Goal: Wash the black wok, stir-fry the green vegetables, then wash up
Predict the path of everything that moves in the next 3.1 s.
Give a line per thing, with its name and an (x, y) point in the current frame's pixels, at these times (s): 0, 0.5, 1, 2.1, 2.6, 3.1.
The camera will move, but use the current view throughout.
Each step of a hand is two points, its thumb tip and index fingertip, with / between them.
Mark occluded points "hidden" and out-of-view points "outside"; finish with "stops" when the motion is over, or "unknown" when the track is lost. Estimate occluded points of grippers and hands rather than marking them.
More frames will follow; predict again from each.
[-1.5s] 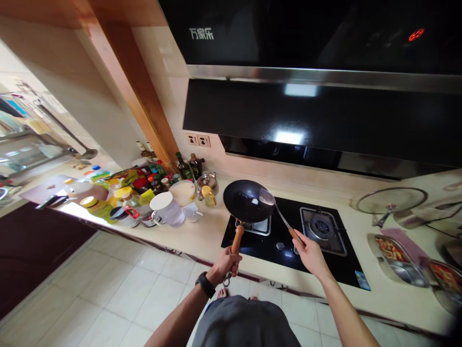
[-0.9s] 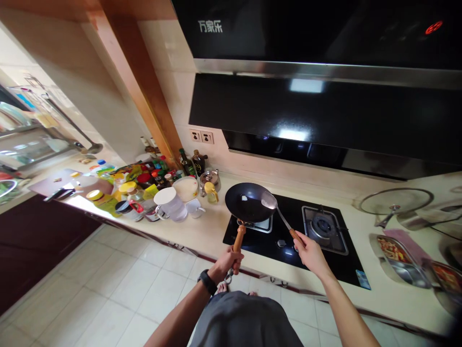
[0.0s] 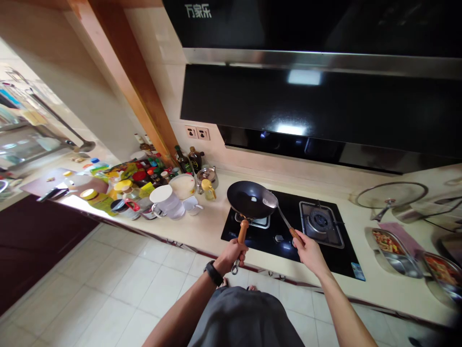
metal spatula with wooden handle: (282, 215) (281, 215) (280, 214) (261, 219) (272, 215) (270, 214)
right hand: (294, 238)/(292, 231) (292, 237)/(289, 230) (289, 234)/(286, 228) (273, 226)/(271, 227) (283, 226)/(283, 227) (282, 226)/(281, 226)

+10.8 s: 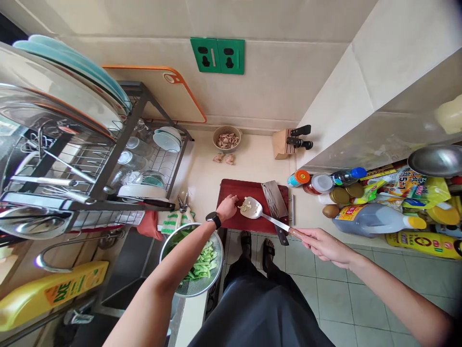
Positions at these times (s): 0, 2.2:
left hand: (232, 205)/(239, 202) (206, 293)/(208, 307)
right hand: (295, 232)/(287, 233) (300, 242)/(291, 235)

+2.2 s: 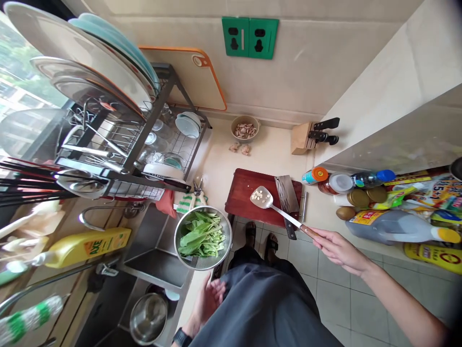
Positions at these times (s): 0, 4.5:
metal spatula with wooden handle: (284, 214) outside
right hand: (311, 237)/(301, 229) outside

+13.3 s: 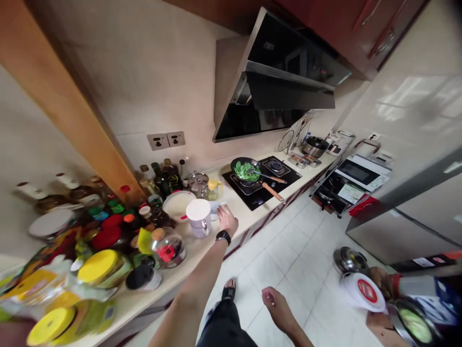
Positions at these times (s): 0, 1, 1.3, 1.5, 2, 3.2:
small clear salt container: (214, 208) (235, 212) (234, 213) (233, 214) (233, 214) (232, 217)
small white spoon: hidden (241, 213) (240, 212) (239, 213) (243, 209) (255, 161)
left hand: (234, 220)/(225, 207) (235, 215)/(231, 210) (231, 212)/(226, 212) (231, 221)/(223, 215) (235, 227)/(224, 216) (236, 223)/(223, 219)
right hand: (262, 294)/(261, 299) (242, 214)/(239, 212) (244, 212)/(243, 216) (242, 211)/(242, 217) (245, 207)/(247, 212) (262, 162)/(262, 162)

